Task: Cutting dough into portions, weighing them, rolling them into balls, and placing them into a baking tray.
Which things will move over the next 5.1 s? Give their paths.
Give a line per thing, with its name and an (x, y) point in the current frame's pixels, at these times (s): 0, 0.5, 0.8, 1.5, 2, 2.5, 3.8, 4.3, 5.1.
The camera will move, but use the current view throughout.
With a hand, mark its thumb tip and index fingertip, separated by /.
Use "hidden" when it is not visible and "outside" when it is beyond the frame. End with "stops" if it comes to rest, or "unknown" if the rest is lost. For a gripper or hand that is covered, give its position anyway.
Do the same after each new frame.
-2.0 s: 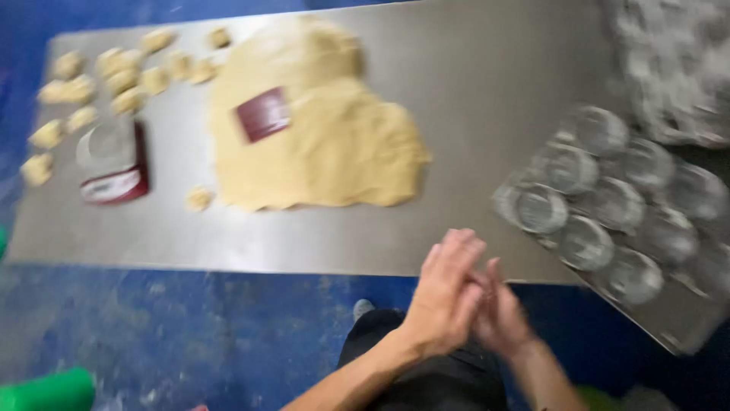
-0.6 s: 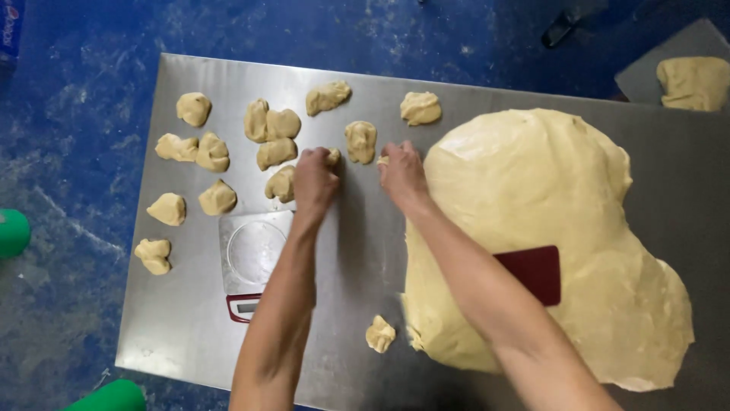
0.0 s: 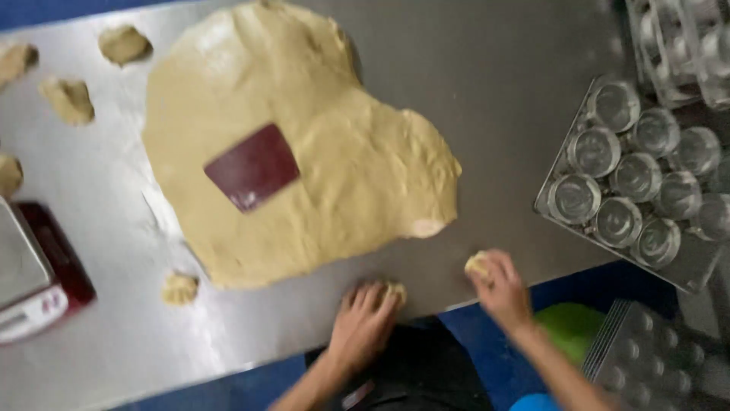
small dough portion: (391, 295) (446, 292) (453, 318) (439, 321) (443, 322) (450, 276) (480, 328) (455, 300) (474, 282)
small dough portion: (479, 267) (502, 241) (506, 264) (495, 284) (509, 273) (501, 236) (510, 276) (518, 248) (524, 235)
left hand: (393, 311)/(394, 285) (399, 268)/(383, 252) (404, 295)/(394, 281) (407, 299)/(405, 283) (389, 300)/(375, 288) (398, 261)/(386, 247) (411, 302)/(413, 284) (396, 283)/(386, 262) (409, 261)/(401, 252)
right hand: (472, 273)/(480, 258) (475, 229)/(484, 222) (470, 258)/(479, 246) (460, 275)/(461, 265) (478, 260)/(486, 252) (462, 227)/(470, 219) (465, 265)/(470, 256) (482, 242)/(490, 228) (488, 224)/(496, 217)

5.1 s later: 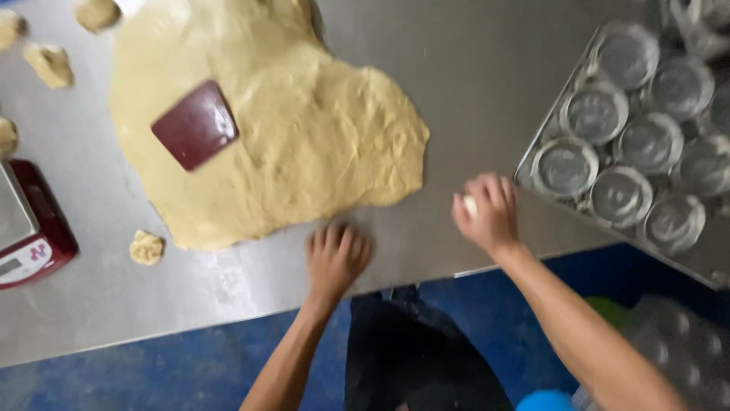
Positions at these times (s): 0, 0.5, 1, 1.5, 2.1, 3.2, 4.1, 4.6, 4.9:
small dough portion: (344, 244) (356, 248) (416, 239) (579, 184) hidden hidden (576, 204) stops
small dough portion: (472, 205) (467, 228) (513, 230) (648, 203) hidden hidden (632, 235) stops
small dough portion: (5, 137) (5, 137) (5, 137) (5, 137) (5, 137) (204, 324) (338, 296) (329, 302) (364, 302)
small dough portion: (49, 65) (49, 65) (49, 65) (49, 65) (49, 65) (94, 204) (429, 271) (463, 268) (444, 280)
left hand: (366, 239)/(355, 229) (377, 251)/(369, 233) (422, 243)/(424, 224) (559, 210)/(573, 175) (317, 213)/(303, 183) (275, 324)/(279, 307) (366, 291)/(356, 276) (358, 296)/(356, 270) (398, 304)/(391, 280)
right hand: (458, 199)/(468, 192) (450, 222)/(464, 208) (484, 239)/(500, 222) (589, 218)/(617, 194) (507, 172)/(510, 156) (173, 215)/(167, 193) (413, 246)/(429, 235) (451, 260)/(463, 253) (430, 276)/(438, 265)

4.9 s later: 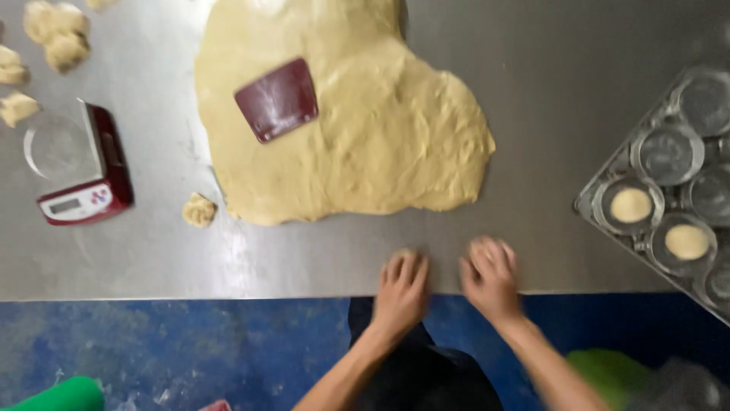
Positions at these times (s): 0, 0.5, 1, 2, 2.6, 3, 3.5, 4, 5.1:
small dough portion: (406, 269) (384, 269) (392, 252) (395, 279) (416, 248) (423, 237) (423, 268) (401, 254) outside
small dough portion: (485, 263) (506, 269) (512, 230) (507, 271) (495, 240) (495, 232) (512, 263) (530, 249) outside
left hand: (427, 286)/(424, 260) (403, 278)/(393, 263) (402, 243)/(398, 234) (415, 278)/(405, 261) (435, 251)/(429, 233) (435, 248)/(431, 229) (424, 272)/(422, 254) (413, 253)/(410, 243) (664, 213)/(683, 190)
right hand: (463, 263)/(472, 254) (487, 240)/(496, 237) (490, 218)/(499, 213) (491, 265)/(498, 256) (468, 226)/(482, 218) (463, 227)/(476, 219) (483, 257)/(492, 246) (501, 261)/(512, 248) (661, 230)/(693, 206)

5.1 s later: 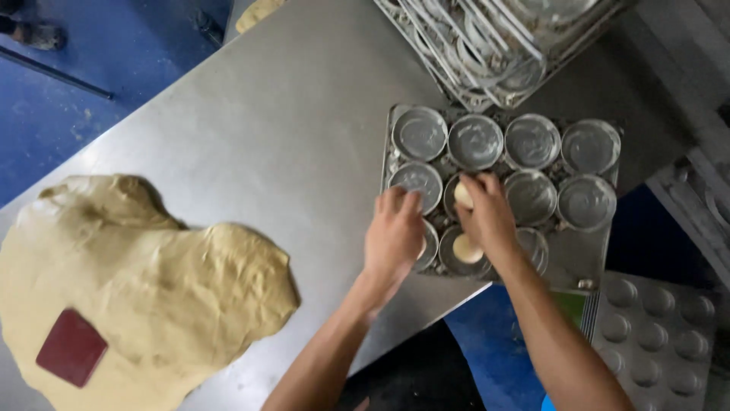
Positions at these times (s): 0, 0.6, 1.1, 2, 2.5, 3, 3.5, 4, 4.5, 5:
small dough portion: (405, 203) hidden hidden hidden (443, 162) stops
small dough portion: (465, 194) (501, 174) stops
small dough portion: outside outside outside outside (260, 364) (281, 363) (289, 382) (281, 390) (279, 356) (301, 357)
small dough portion: hidden outside outside (65, 363) (370, 309) (341, 313) (357, 325) (373, 312) (348, 301) (336, 336)
left hand: (420, 216)/(419, 193) (250, 285)/(207, 268) outside outside (297, 350)/(278, 347) (300, 353)/(278, 354) (316, 388)/(300, 370) (294, 385)/(273, 373) (297, 342)/(283, 340) (330, 356)/(313, 340)
right hand: (456, 207)/(463, 175) (344, 201)/(340, 177) (67, 331)/(61, 307) (98, 339)/(113, 319) (374, 285)/(387, 268) (333, 303)/(344, 294) (362, 326)/(365, 317) (371, 296)/(379, 285) (344, 281)/(350, 272) (334, 331)/(330, 313)

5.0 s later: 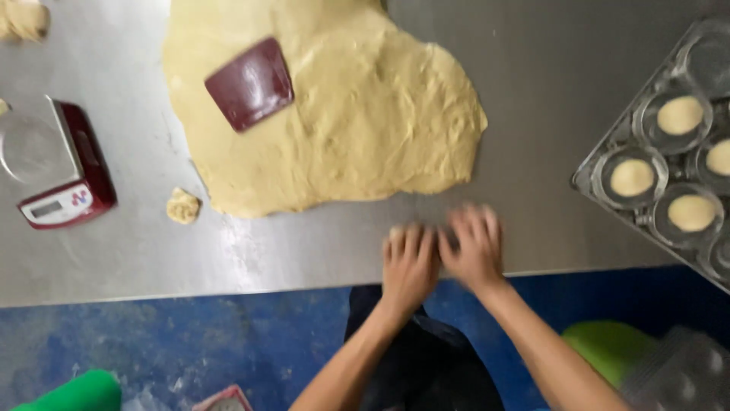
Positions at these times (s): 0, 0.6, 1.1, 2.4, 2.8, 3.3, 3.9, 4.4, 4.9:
small dough portion: (405, 240) (378, 232) (402, 238) (411, 256) (399, 259) (430, 259) outside outside hidden
small dough portion: (468, 234) (507, 218) (473, 218) (501, 245) (505, 248) (489, 242) outside outside hidden
left hand: (429, 255)/(426, 231) (397, 230)/(387, 214) (424, 238)/(411, 220) (413, 264)/(413, 248) (410, 254)/(410, 243) (408, 271)/(414, 253) outside (652, 236)/(670, 196) (390, 218)/(371, 182)
right hand: (445, 235)/(453, 217) (485, 218)/(500, 211) (456, 209)/(471, 203) (490, 246)/(499, 237) (491, 237)/(497, 225) (483, 247)/(494, 236) outside (718, 235)/outside (622, 159)/(636, 144)

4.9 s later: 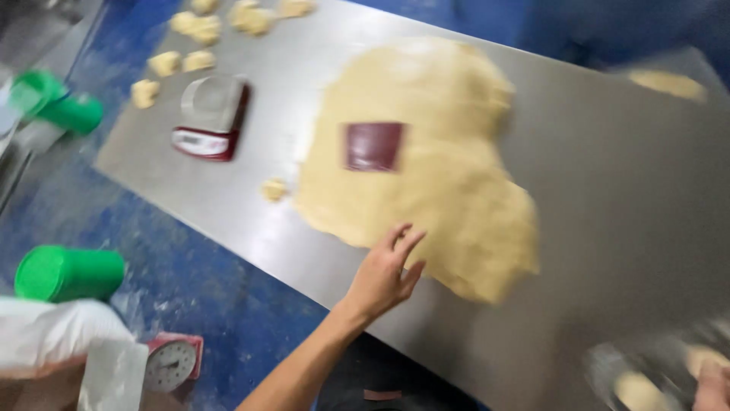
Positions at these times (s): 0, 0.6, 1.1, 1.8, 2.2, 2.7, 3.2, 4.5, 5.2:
small dough portion: (242, 15) (242, 15) (213, 65) (378, 294) (433, 331) (412, 342) (427, 326) (468, 350) (462, 335)
small dough portion: (259, 21) (259, 21) (237, 72) (446, 331) (481, 366) (533, 402) (553, 382) (538, 367) (563, 386)
left hand: (422, 263)/(422, 229) (216, 95)/(212, 80) (224, 77)/(224, 67) (385, 317)/(390, 299) (444, 342)/(446, 321) (426, 351)/(428, 326) (443, 339)/(438, 316) (470, 359)/(471, 338) (473, 346)/(472, 326)
right hand: (672, 336)/(695, 330) (263, 106)/(266, 85) (255, 86)/(253, 72) (457, 344)/(473, 342) (469, 351)/(483, 348) (520, 380)/(544, 377) (530, 360)/(546, 365) (515, 351)/(531, 352) (538, 357)/(552, 365)

